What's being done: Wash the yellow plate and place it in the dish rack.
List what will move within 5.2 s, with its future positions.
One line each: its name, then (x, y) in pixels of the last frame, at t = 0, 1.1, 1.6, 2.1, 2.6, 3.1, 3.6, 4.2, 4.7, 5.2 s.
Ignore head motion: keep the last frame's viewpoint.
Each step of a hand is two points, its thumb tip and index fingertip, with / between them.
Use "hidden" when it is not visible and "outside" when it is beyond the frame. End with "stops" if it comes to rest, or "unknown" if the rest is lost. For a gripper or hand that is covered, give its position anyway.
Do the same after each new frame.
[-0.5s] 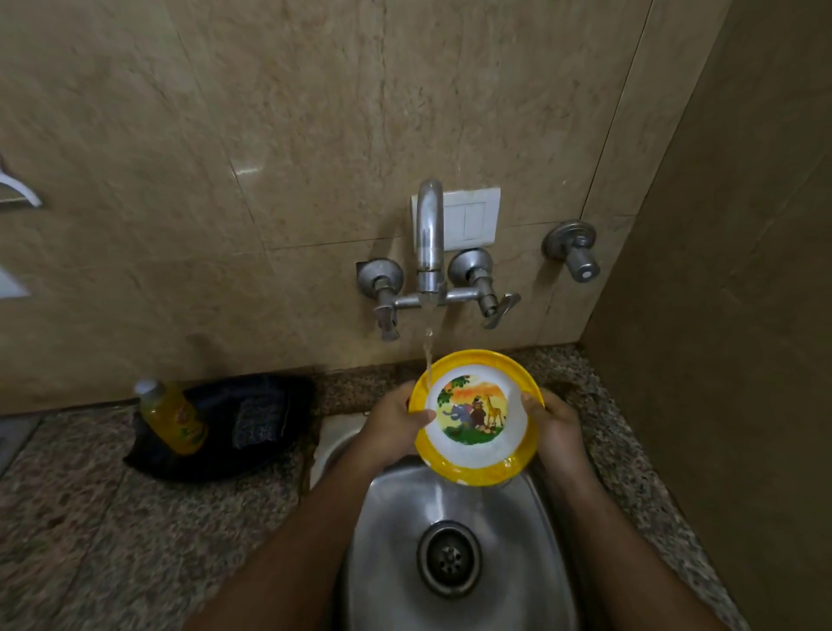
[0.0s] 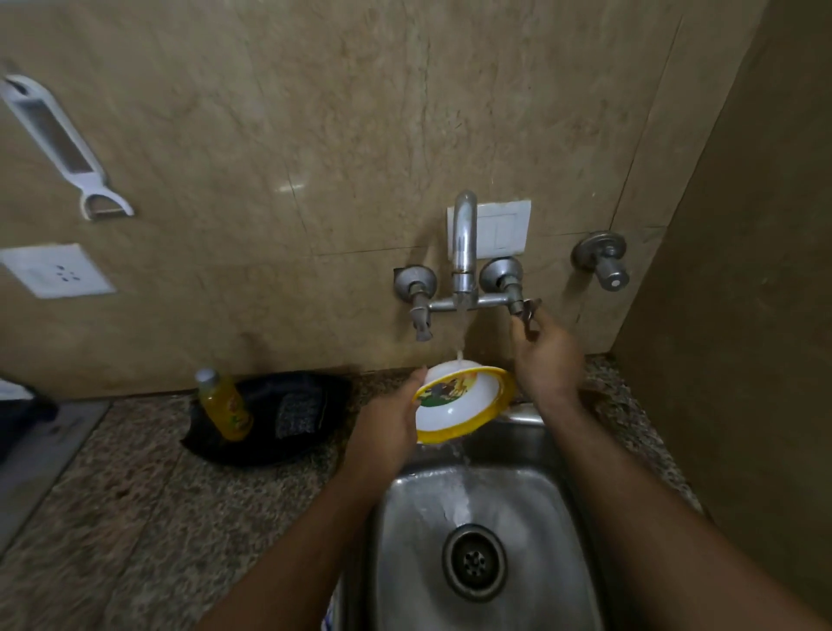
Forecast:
yellow-rimmed white plate: (460, 401) (372, 475) (414, 474) (434, 489) (434, 491) (430, 489) (412, 483) outside outside outside
left hand: (417, 398)/(423, 359) (336, 457)/(346, 423) (343, 444)/(361, 398) (374, 470)/(388, 434) (365, 464)/(374, 431) (368, 465)/(379, 428) (350, 462)/(360, 428) outside outside outside
right hand: (519, 315)/(523, 312) (491, 470)/(468, 437) (527, 475)/(507, 433) (527, 487)/(508, 449) (534, 484)/(514, 450) (523, 482)/(510, 461) (499, 476)/(490, 451) outside outside outside

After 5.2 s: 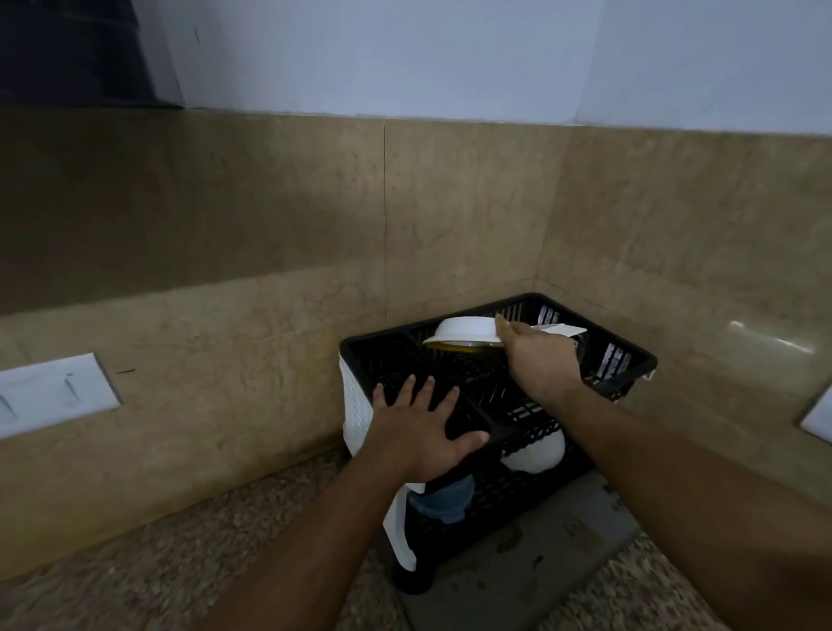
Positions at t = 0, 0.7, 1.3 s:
yellow-rimmed white plate: (471, 333) (472, 346) (486, 351)
right hand: (517, 350)/(503, 311) (515, 369)/(503, 325) (610, 420)/(594, 412)

